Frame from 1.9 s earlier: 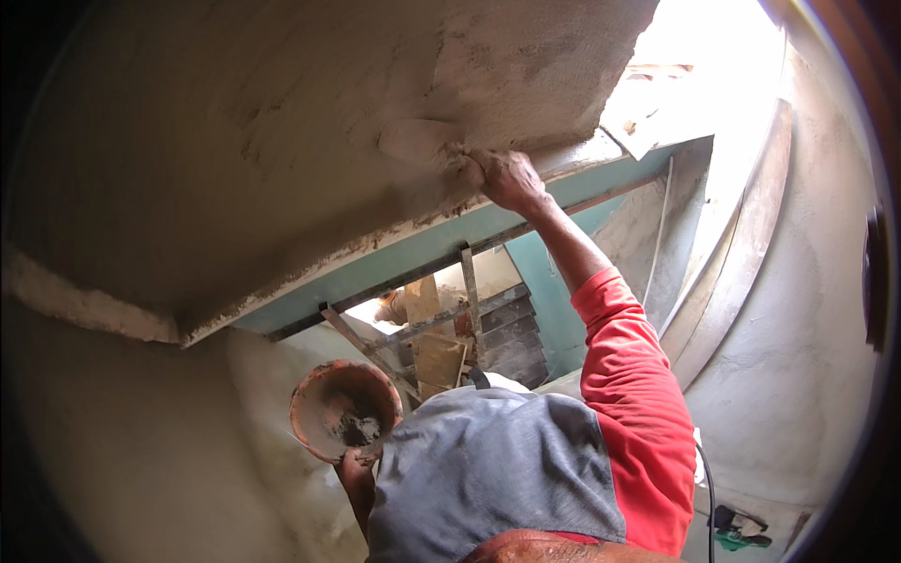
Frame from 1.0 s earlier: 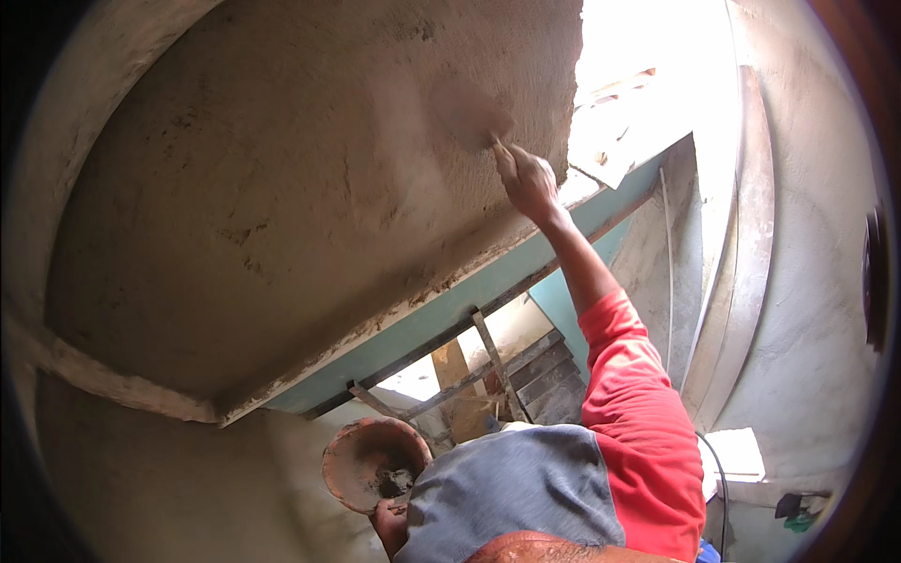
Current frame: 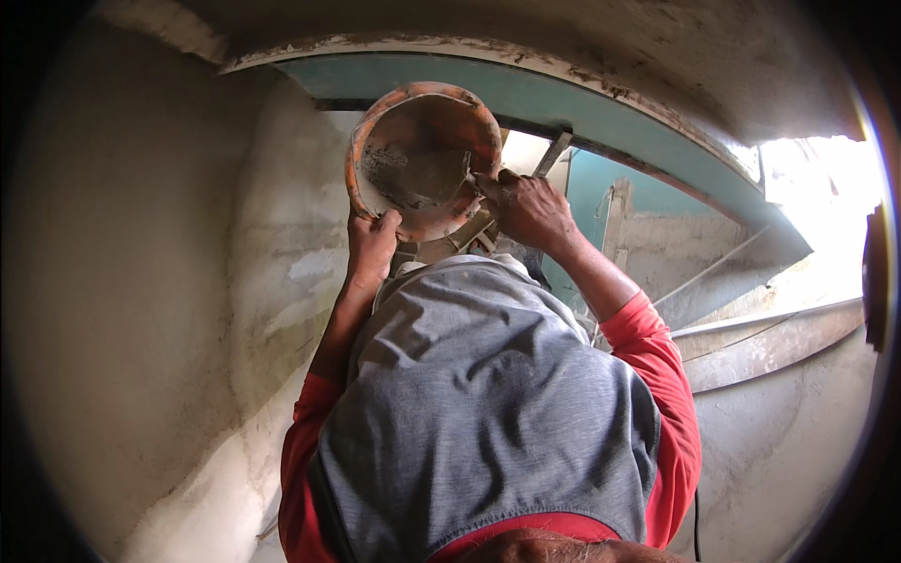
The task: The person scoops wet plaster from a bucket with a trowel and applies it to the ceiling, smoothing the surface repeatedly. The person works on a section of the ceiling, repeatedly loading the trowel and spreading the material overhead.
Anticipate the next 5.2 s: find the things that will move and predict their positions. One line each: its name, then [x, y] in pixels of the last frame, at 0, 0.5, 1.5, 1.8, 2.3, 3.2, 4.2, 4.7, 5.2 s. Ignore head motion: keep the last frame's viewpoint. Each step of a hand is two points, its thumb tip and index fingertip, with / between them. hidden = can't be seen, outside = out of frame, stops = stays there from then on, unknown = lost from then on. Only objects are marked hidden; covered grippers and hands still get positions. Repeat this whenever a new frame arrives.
orange plaster bucket: [424, 160] [432, 166] [345, 192] [348, 188] [353, 194] [383, 176] [397, 175] [391, 171] [368, 184]
wooden-handled metal trowel: [448, 180] [427, 169] [814, 82] hidden [805, 55] [492, 98] [404, 194] [434, 162] hidden
left hand: [395, 217]/[397, 216] [397, 220]/[396, 223] [351, 244]/[344, 239] [361, 249]/[352, 242] [365, 252]/[356, 243] [364, 224]/[363, 219] [369, 229]/[369, 227] [368, 224]/[367, 219] [342, 225]/[341, 223]
right hand: [496, 197]/[483, 182] [462, 202]/[450, 167] [791, 104]/[795, 103] [792, 49]/[784, 48] [812, 76]/[789, 60] [525, 146]/[526, 122] [447, 209]/[434, 193] [472, 203]/[480, 171] [785, 74]/[801, 64]

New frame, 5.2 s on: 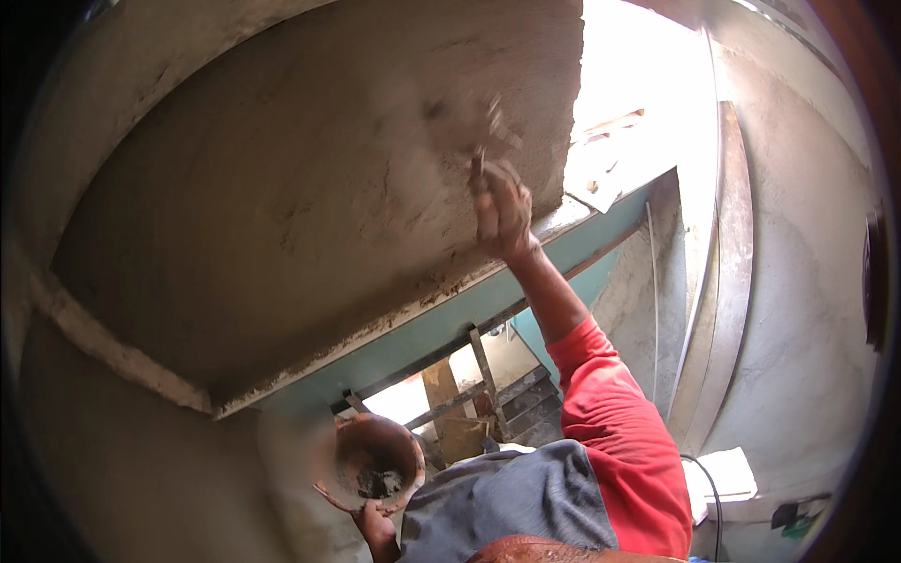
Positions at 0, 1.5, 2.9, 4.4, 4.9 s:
orange plaster bucket: [370, 463] [364, 455] [367, 452] [377, 436] [385, 443]
wooden-handled metal trowel: [476, 144] [489, 38] [546, 43] [412, 432] [420, 456]
left hand: [372, 501]/[370, 500] [391, 498]/[386, 494] [393, 498]/[388, 496] [386, 482]/[376, 473] [390, 487]/[375, 479]
right hand: [474, 191]/[473, 169] [491, 57]/[487, 64] [532, 54]/[521, 62] [428, 419]/[428, 421] [423, 449]/[438, 456]

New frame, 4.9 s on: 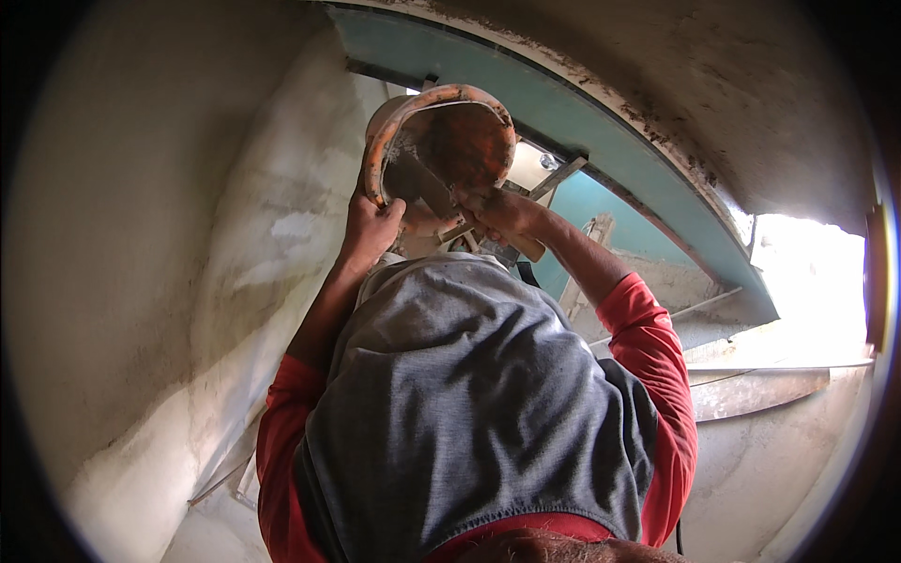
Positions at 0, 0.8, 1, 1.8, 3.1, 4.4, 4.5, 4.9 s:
orange plaster bucket: [439, 158] [418, 158] [391, 162] [394, 158] [401, 142] [402, 139] [402, 139] [395, 138]
wooden-handled metal trowel: [453, 201] [534, 142] [780, 162] hidden hidden hidden hidden hidden
left hand: [395, 201]/[388, 179] [384, 207]/[380, 210] [357, 206]/[357, 190] [369, 212]/[367, 199] [373, 197]/[379, 188] [376, 190]/[383, 187] [376, 190]/[382, 187] [369, 194]/[374, 190]
right hand: [465, 200]/[467, 218] [549, 167]/[528, 191] [734, 165]/[717, 154] unknown

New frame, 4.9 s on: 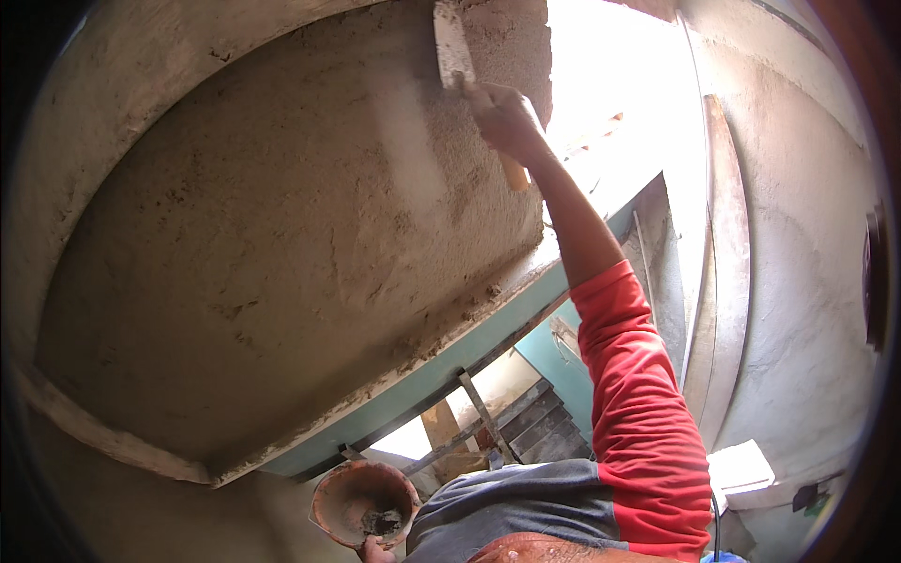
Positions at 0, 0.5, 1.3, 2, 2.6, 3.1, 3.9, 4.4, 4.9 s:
orange plaster bucket: [365, 504] [367, 508] [363, 529] [366, 521] [365, 503] [368, 501] [366, 508] [369, 521] [367, 515]
wooden-handled metal trowel: [462, 73] [345, 119] [381, 136] [494, 113] [513, 28] [498, 18] [517, 64] [439, 70] [343, 100]
left hand: [391, 543]/[391, 539] [395, 545]/[394, 541] [400, 558]/[400, 556] [403, 553]/[401, 554] [402, 544]/[399, 547] [402, 539]/[399, 539] [399, 542]/[394, 535] [399, 553]/[391, 543] [389, 551]/[377, 540]
right hand: [471, 88]/[466, 102] [379, 140]/[383, 151] [396, 162]/[396, 179] [491, 133]/[486, 157] [536, 36]/[544, 37] [522, 24]/[522, 21] [508, 73]/[507, 94] [430, 90]/[438, 103] [345, 132]/[356, 145]

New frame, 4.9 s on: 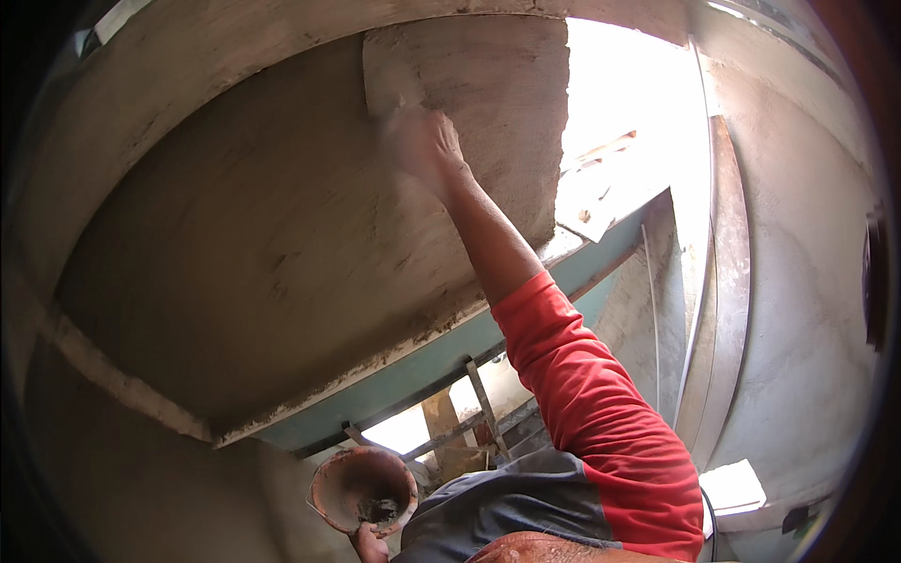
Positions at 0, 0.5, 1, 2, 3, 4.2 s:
orange plaster bucket: [363, 491] [366, 496] [356, 507] [367, 507] [382, 527] [373, 533]
wooden-handled metal trowel: [397, 93] [320, 384] [396, 498] [375, 500] [315, 119] [325, 108]
left hand: [381, 529]/[370, 518] [379, 531]/[369, 523] [366, 543]/[358, 536] [382, 544]/[385, 542] [414, 553]/[408, 553] [408, 558]/[398, 555]
right hand: [397, 119]/[402, 132] [355, 384]/[337, 369] [413, 480]/[422, 478] [391, 498]/[401, 512] [341, 123]/[356, 111] [362, 115]/[362, 107]

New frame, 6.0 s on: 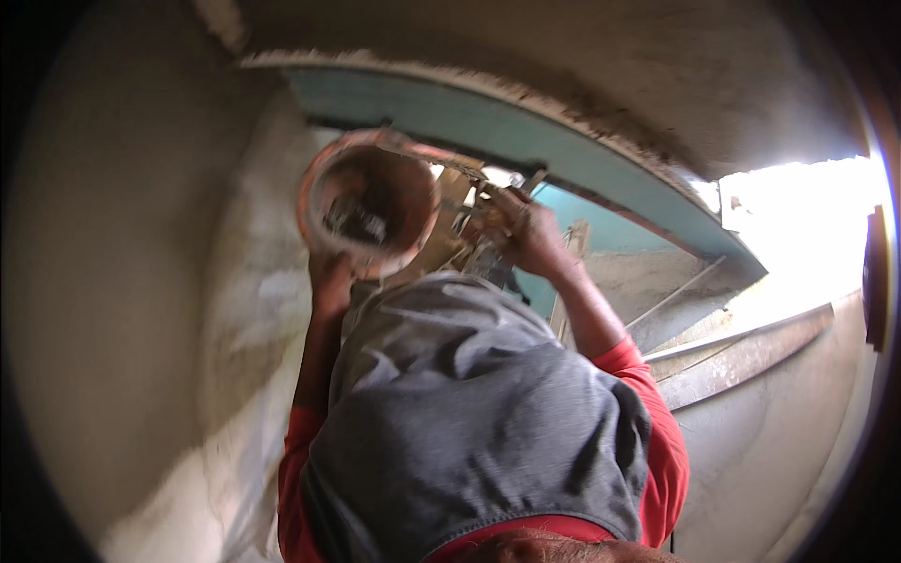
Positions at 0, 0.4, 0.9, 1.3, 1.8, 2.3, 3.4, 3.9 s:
orange plaster bucket: [369, 201] [378, 189] [388, 193] [383, 185] [359, 220] [338, 250] [336, 244] [341, 230]
wooden-handled metal trowel: [453, 167] [431, 209] [396, 209] [422, 201] [570, 46] [564, 14] outside outside
left hand: [347, 264]/[346, 263] [354, 246]/[345, 226] [359, 251]/[353, 234] [361, 249]/[354, 235] [347, 271]/[343, 266] [337, 301]/[332, 295] [335, 297]/[325, 276] [341, 288]/[333, 288]
right hand: [487, 229]/[481, 195] [470, 237]/[462, 218] [440, 232]/[426, 213] [465, 236]/[457, 208] [584, 91]/[598, 85] [586, 55]/[595, 58] [675, 18]/[657, 19] [566, 11]/[559, 5]

